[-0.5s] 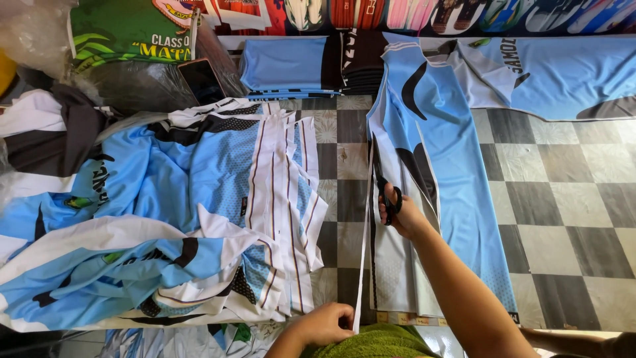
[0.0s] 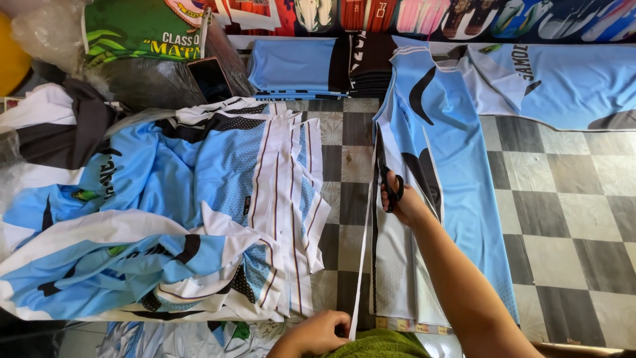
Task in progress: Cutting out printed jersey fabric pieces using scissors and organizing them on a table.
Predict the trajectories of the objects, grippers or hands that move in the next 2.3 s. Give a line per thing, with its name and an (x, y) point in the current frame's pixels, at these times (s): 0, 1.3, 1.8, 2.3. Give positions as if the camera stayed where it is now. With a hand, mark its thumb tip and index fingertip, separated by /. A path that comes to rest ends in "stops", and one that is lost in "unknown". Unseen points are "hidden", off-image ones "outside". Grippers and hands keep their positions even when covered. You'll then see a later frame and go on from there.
black scissors: (386, 176) (259, 243) stops
light blue jersey panel with white reverse side: (437, 191) (437, 191) (442, 188) (471, 200)
left hand: (351, 342)/(345, 338) (334, 349)/(336, 351) (391, 260)/(382, 251) (363, 255)/(354, 240)
right hand: (390, 172)/(382, 188) (316, 235)/(310, 220) (456, 227)/(461, 233) (592, 262)/(593, 255)

